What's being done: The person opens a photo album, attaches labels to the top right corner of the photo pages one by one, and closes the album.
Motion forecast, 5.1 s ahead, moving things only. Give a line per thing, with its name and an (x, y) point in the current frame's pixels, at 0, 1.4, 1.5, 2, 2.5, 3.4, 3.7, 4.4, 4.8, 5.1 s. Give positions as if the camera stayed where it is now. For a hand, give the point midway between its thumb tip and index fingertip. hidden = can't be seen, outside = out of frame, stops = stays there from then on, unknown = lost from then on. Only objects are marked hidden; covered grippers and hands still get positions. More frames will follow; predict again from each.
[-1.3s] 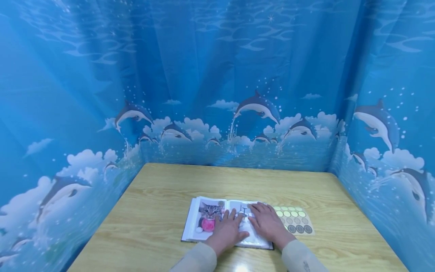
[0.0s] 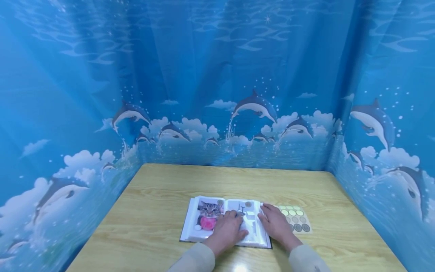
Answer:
left hand: (244, 225) (246, 232) (246, 232) (246, 233) (247, 235) (242, 228) (236, 226) (218, 221) (208, 225) (200, 228)
right hand: (259, 211) (259, 219) stops

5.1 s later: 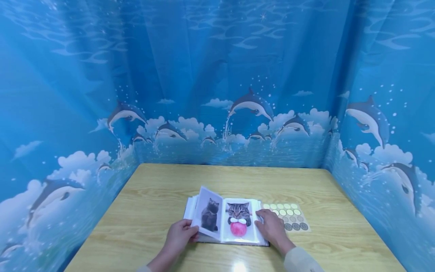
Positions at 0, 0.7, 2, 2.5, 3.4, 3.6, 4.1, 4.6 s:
left hand: (197, 227) (191, 233) (205, 214) (228, 213) (260, 213) (261, 213) (264, 220) (266, 223)
right hand: (256, 218) (256, 218) (258, 215) (267, 211) (298, 210) (301, 211) (304, 214) (304, 215)

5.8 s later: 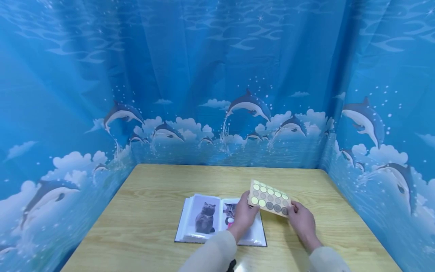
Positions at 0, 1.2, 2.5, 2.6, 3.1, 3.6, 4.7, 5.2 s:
sheet of round stickers: (270, 199) (263, 193) (252, 193) stops
round dark sticker: (270, 206) (262, 199) hidden hidden hidden hidden hidden hidden
left hand: (253, 198) (256, 200) (257, 202) stops
right hand: (291, 205) (282, 201) (259, 203) (259, 203) (260, 205) (259, 206) (259, 205) (263, 206)

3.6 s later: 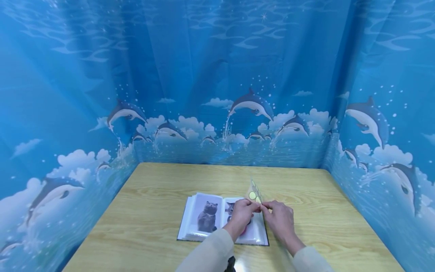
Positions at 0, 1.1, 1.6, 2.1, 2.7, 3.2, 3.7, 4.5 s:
sheet of round stickers: (255, 193) (254, 193) (256, 194) (262, 195) (264, 198) (268, 205) (273, 207) (275, 210)
round dark sticker: hidden hidden hidden (267, 207) (276, 207) (282, 206) stops
left hand: (260, 205) (259, 205) (258, 204) (253, 199) (255, 208) (256, 212) (262, 217) (267, 221)
right hand: (261, 206) (262, 205) (265, 206) (269, 208) (276, 206) (285, 206) stops

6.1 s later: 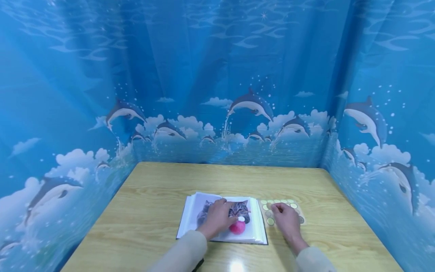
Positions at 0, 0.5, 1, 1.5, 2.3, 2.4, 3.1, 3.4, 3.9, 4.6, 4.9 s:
round dark sticker: (269, 206) (265, 206) (260, 206) (256, 205) (245, 203) (243, 203) (231, 198) (227, 197) (223, 195) (220, 196) (219, 197)
left hand: (235, 212) (222, 213) (212, 217) (210, 218) unknown
right hand: (272, 207) (268, 208) (263, 208) (258, 207) (247, 205) (245, 204) (231, 199) (228, 198) (224, 195) (220, 196) (219, 196)

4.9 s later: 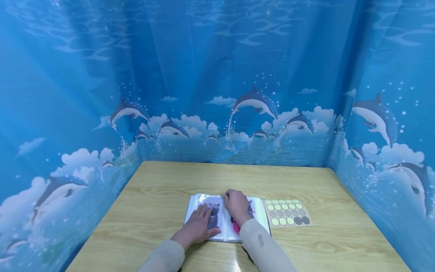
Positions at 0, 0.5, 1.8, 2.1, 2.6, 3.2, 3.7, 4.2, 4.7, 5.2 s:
right hand: (223, 196) (221, 199) (218, 204) (215, 205) stops

